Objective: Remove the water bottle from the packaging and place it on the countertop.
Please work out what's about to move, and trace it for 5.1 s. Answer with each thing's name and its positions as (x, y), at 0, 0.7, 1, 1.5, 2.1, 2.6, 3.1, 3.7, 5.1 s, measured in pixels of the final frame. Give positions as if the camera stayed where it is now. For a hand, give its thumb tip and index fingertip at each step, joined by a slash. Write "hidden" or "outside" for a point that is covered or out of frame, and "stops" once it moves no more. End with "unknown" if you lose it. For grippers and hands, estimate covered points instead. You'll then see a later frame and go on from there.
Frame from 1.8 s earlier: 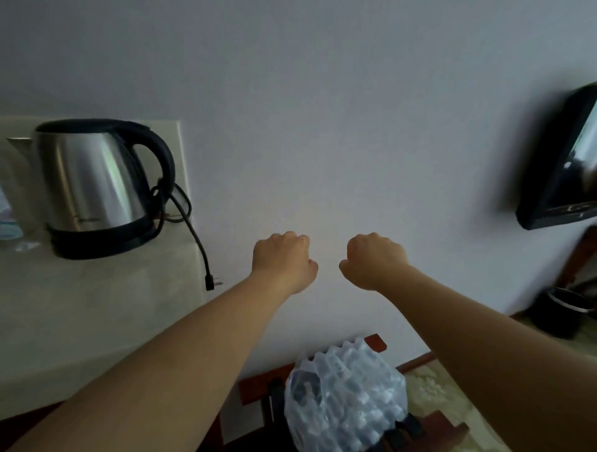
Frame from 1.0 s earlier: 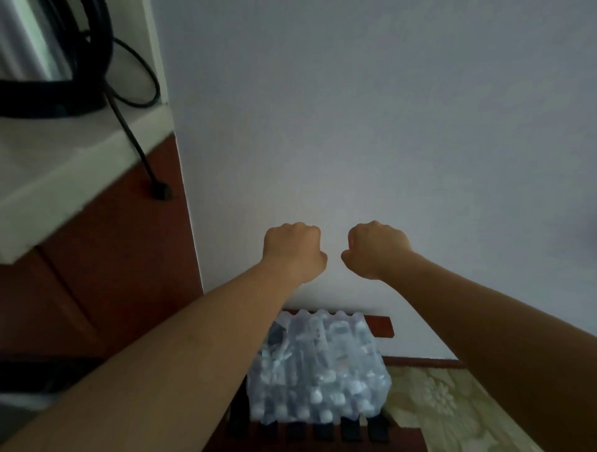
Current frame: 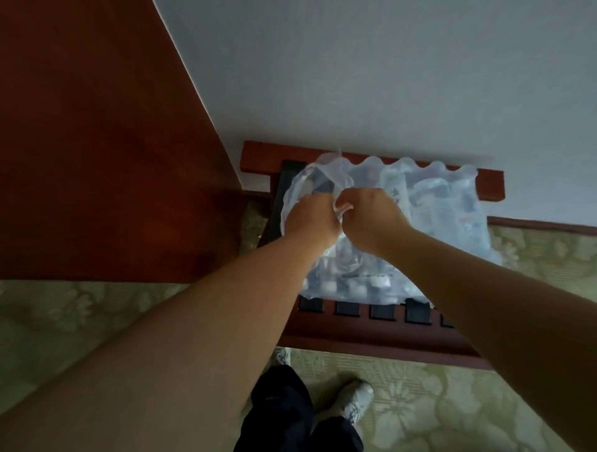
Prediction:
clear water bottle with white cap: hidden (313, 241) (308, 246) (321, 242) (333, 189) (425, 184) hidden hidden hidden
left hand: (330, 206)/(334, 217) (318, 220)/(309, 191) (311, 226)/(300, 191) (332, 228)/(317, 198) (357, 199)/(340, 160) (445, 208)/(470, 109) unknown
right hand: (349, 203)/(335, 200) (365, 211)/(347, 197) (344, 219)/(329, 203) (334, 212)/(332, 200) (353, 213)/(339, 198) (426, 148)/(397, 159) unknown

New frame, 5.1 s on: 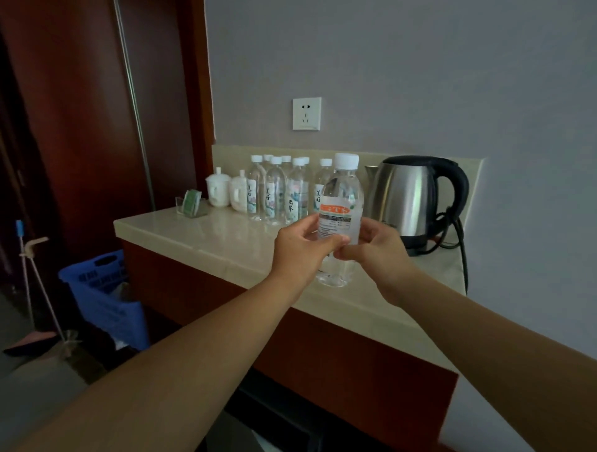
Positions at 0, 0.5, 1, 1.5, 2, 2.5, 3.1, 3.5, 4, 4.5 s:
clear water bottle with white cap: (340, 221) (316, 215) (309, 205) (317, 201) (319, 198) (322, 198) (319, 197) stops
left hand: (346, 236)/(340, 214) (320, 228)/(314, 210) (310, 216)/(310, 203) (297, 221)/(304, 209) (301, 230)/(309, 209) (299, 230)/(310, 213) (305, 231)/(309, 211) (305, 232)/(311, 210) (301, 223)/(308, 212) (322, 230)/(329, 223)
right hand: (334, 256)/(331, 224) (311, 243)/(310, 216) (302, 226)/(304, 205) (306, 220)/(321, 209) (319, 230)/(325, 213) (332, 236)/(327, 219) (327, 237)/(327, 214) (320, 234)/(324, 213) (335, 229)/(341, 220) (359, 248)/(372, 238)

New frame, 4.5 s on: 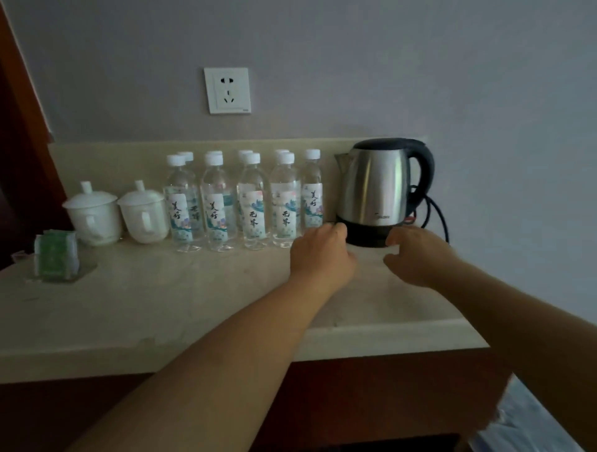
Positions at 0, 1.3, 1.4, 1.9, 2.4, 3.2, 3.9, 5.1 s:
clear water bottle with white cap: hidden hidden hidden hidden hidden (516, 446) outside (541, 381)
left hand: (343, 245)/(341, 233) outside outside outside (581, 330)/(571, 329) (494, 423)/(486, 419) (500, 433)/(484, 427) (551, 386)/(529, 369)
right hand: (385, 253)/(386, 237) outside outside outside outside/(588, 327) (536, 422)/(516, 413) (522, 423)/(504, 414) (532, 372)/(524, 390)

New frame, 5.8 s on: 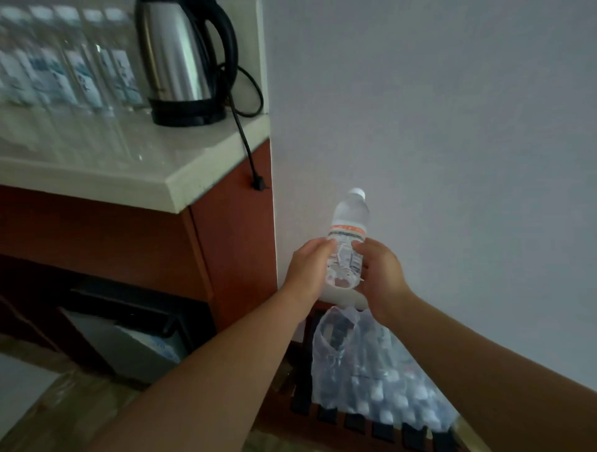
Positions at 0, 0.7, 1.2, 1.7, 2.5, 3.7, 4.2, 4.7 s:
clear water bottle with white cap: (347, 240) outside outside outside (70, 66) (96, 60) (101, 62) (109, 63)
left hand: (333, 241)/(340, 241) (71, 201)/(96, 153) outside outside (79, 89)/(83, 69) (94, 103)/(103, 77) (102, 106)/(105, 75) (102, 111)/(113, 83)
right hand: (350, 250)/(344, 244) (101, 237)/(108, 155) outside outside (93, 111)/(99, 77) (116, 111)/(128, 85) (125, 110)/(134, 91) (145, 113)/(140, 90)

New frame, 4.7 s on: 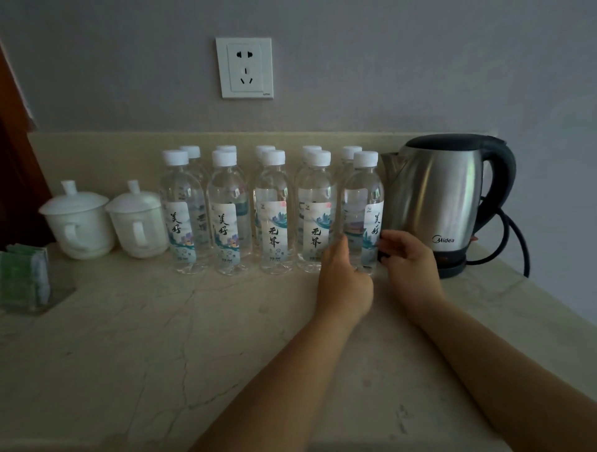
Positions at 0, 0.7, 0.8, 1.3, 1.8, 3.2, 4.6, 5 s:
left hand: (352, 274)/(341, 230) (350, 269)/(344, 234) (350, 270)/(346, 233) (359, 282)/(359, 256) (595, 381)/(553, 355) outside outside outside
right hand: (388, 264)/(376, 235) (387, 266)/(370, 236) (387, 268)/(369, 237) (399, 280)/(395, 262) outside outside outside outside

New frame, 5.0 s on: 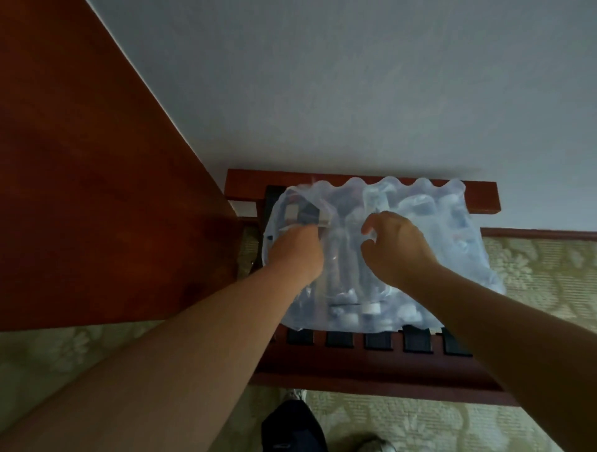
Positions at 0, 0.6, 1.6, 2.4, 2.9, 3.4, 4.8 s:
clear water bottle with white cap: hidden (342, 266) (327, 272) (343, 233) hidden hidden hidden
left hand: (310, 240)/(313, 242) (323, 250)/(322, 248) (321, 251)/(314, 253) (363, 246)/(340, 200) unknown
right hand: (367, 235)/(361, 224) (371, 232)/(356, 225) (348, 240)/(342, 226) (379, 206)/(339, 240) unknown

